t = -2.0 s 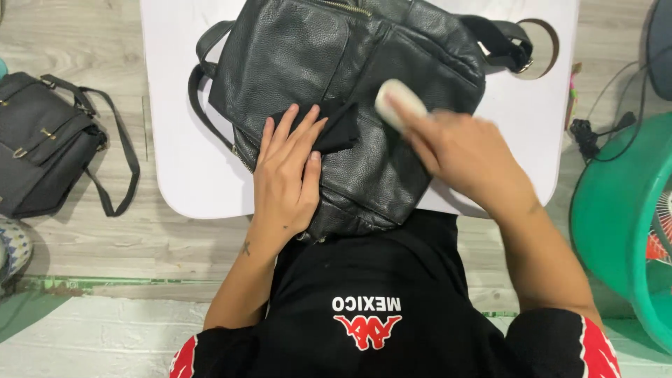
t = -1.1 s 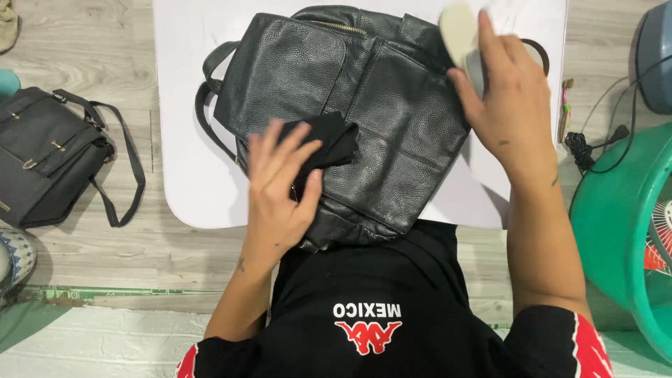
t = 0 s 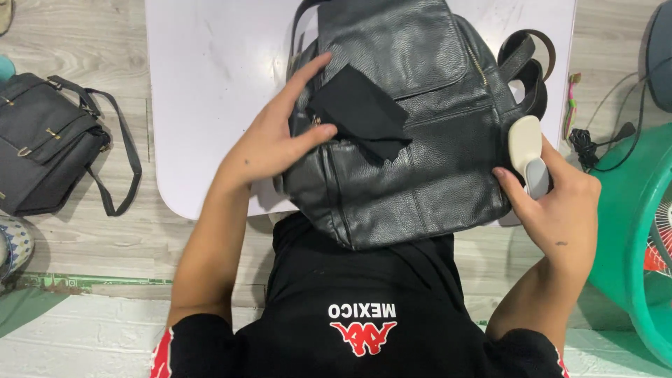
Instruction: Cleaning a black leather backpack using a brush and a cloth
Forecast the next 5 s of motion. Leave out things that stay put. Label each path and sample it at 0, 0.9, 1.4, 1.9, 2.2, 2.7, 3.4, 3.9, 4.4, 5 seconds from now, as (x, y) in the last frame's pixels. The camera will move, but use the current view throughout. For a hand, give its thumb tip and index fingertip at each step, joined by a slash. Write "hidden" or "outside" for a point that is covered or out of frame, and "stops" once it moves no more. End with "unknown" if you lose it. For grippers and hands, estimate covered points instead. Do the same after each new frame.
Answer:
black leather backpack: (399, 126) (407, 105) (401, 101) (400, 102) (397, 94) (394, 98) stops
white cleaning brush: (526, 147) (442, 165) (383, 119) (360, 171) (352, 159) (325, 167) (320, 141) (339, 117) (416, 101) (439, 175)
black folded cloth: (360, 113) (380, 78) (319, 166) (308, 173) (284, 149) (283, 140) (278, 144) (278, 141) stops
left hand: (337, 126)/(327, 55) (370, 105)/(400, 80) (322, 204)/(338, 169) (341, 213)/(329, 181) (291, 176)/(291, 170) (326, 182)/(247, 120) (328, 179)/(263, 117) (321, 178)/(250, 114) (311, 171)/(247, 112) (305, 166)/(248, 110)
right hand: (499, 172)/(529, 131) (464, 193)/(445, 162) (408, 125)/(383, 109) (390, 193)/(355, 178) (398, 165)/(344, 156) (377, 171)/(314, 168) (367, 159)/(316, 141) (363, 135)/(349, 105) (429, 130)/(423, 95) (453, 200)/(458, 160)

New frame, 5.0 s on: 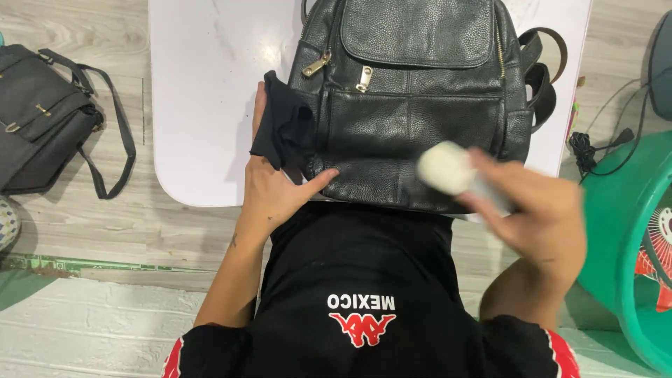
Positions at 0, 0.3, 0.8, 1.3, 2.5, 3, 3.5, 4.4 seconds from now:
black leather backpack: (410, 94) (409, 90) (412, 92) (414, 91) (303, 95) (343, 107) (419, 78) (423, 71)
white cleaning brush: (452, 171) (551, 129) (568, 124) (587, 128) (492, 140) (516, 165) (575, 72) (586, 81)
black folded cloth: (285, 124) (264, 122) (235, 99) stops
left hand: (315, 155)/(259, 93) (241, 145)/(258, 103) (325, 181)/(346, 136) (458, 192)/(493, 168) (229, 126)/(266, 96) (299, 145)/(291, 116) (339, 124)/(325, 20) (411, 193)/(376, 128)
right hand: (464, 197)/(473, 157) (543, 159)/(566, 128) (527, 154)/(564, 109) (555, 152)/(581, 113) (459, 168)/(477, 165) (439, 186)/(461, 163) (531, 102)/(539, 98) (577, 116)/(608, 58)

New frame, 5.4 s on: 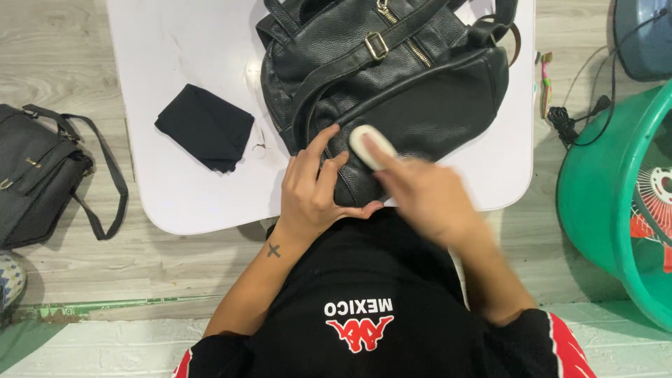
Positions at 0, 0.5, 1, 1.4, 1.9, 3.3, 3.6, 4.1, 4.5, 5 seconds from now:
white cleaning brush: (374, 149) (498, 62) (458, 14) (432, 6) (433, 3) (445, 4) (444, 3) (451, 6) (456, 11) (452, 41)
black folded cloth: (206, 127) (206, 127) (206, 127) (206, 127) (210, 120) (399, 154) (427, 114) (316, 197) (225, 147) (225, 147)
left hand: (382, 206)/(341, 157) (379, 197)/(342, 141) (379, 198)/(349, 144) (376, 212)/(351, 160) (233, 139)/(189, 101) (406, 191)/(428, 154) (437, 151)/(449, 113) (297, 198)/(313, 175) (374, 218)/(358, 162) (386, 218)/(345, 161)
right hand: (380, 180)/(367, 141) (477, 84)/(521, 38) (447, 16)/(479, 5) (430, 21)/(459, 6) (432, 18)/(462, 5) (439, 13)/(467, 8) (439, 15)/(469, 9) (442, 12)/(474, 13) (444, 7)/(475, 5) (442, 74)/(467, 13)

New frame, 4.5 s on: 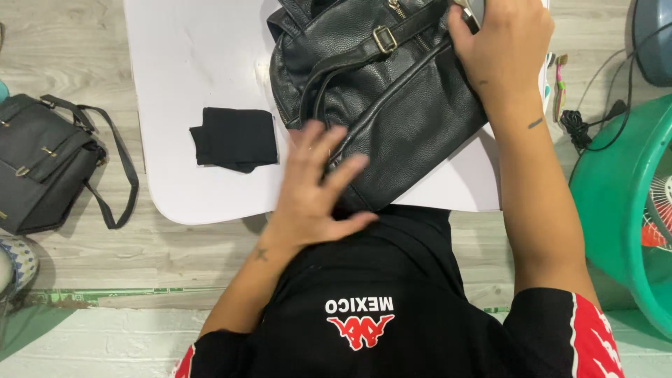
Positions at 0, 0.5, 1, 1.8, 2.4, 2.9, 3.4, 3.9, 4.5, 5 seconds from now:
white cleaning brush: (467, 8) (462, 37) (486, 92) (473, 94) (396, 154) (371, 163) (390, 173) (386, 161) (387, 147) (404, 121)
left hand: (377, 214)/(362, 157) (389, 215)/(350, 157) (388, 210)/(352, 161) (385, 216)/(343, 165) (386, 214)/(346, 163) (383, 215)/(345, 164) (385, 212)/(346, 162) (383, 219)/(346, 169) (383, 214)/(345, 171) (382, 211)/(332, 134)
right hand: (455, 4)/(487, 3) (450, 71)/(478, 9) (485, 127)/(478, 96) (485, 123)/(479, 87) (407, 184)/(398, 158) (380, 189)/(366, 169) (399, 199)/(378, 183) (390, 197)/(377, 176) (395, 184)/(381, 159) (405, 157)/(400, 140)

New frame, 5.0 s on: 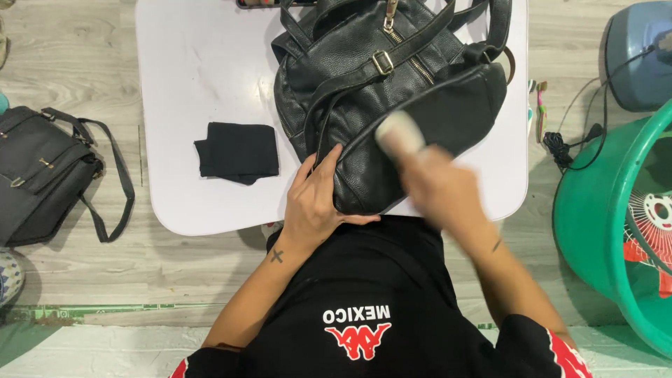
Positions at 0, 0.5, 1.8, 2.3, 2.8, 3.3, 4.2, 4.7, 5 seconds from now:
white cleaning brush: (401, 138) (387, 139) (349, 188) (454, 89) (520, 107) (433, 134) (492, 123) (456, 142) (402, 168)
right hand: (402, 171)/(398, 155) (395, 178)/(387, 165) (364, 219)/(354, 205) (449, 121)/(446, 84) (507, 132)/(529, 96) (431, 168)/(424, 155) (488, 152)/(507, 106) (464, 174)/(495, 116) (417, 196)/(414, 167)

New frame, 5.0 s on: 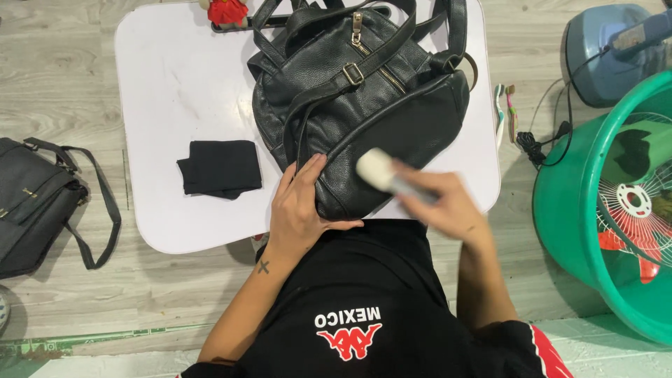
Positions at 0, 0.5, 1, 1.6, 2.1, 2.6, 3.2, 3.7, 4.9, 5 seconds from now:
white cleaning brush: (381, 172) (363, 179) (361, 174) (418, 149) (420, 157) (415, 159) (396, 158) (391, 145) (426, 131) (436, 122)
right hand: (397, 198)/(393, 170) (381, 204)/(373, 174) (382, 206)/(373, 176) (436, 174)/(432, 150) (440, 178)/(432, 152) (436, 182)/(427, 154) (414, 187)/(407, 157) (413, 175)/(406, 148) (438, 158)/(435, 129) (443, 150)/(444, 119)

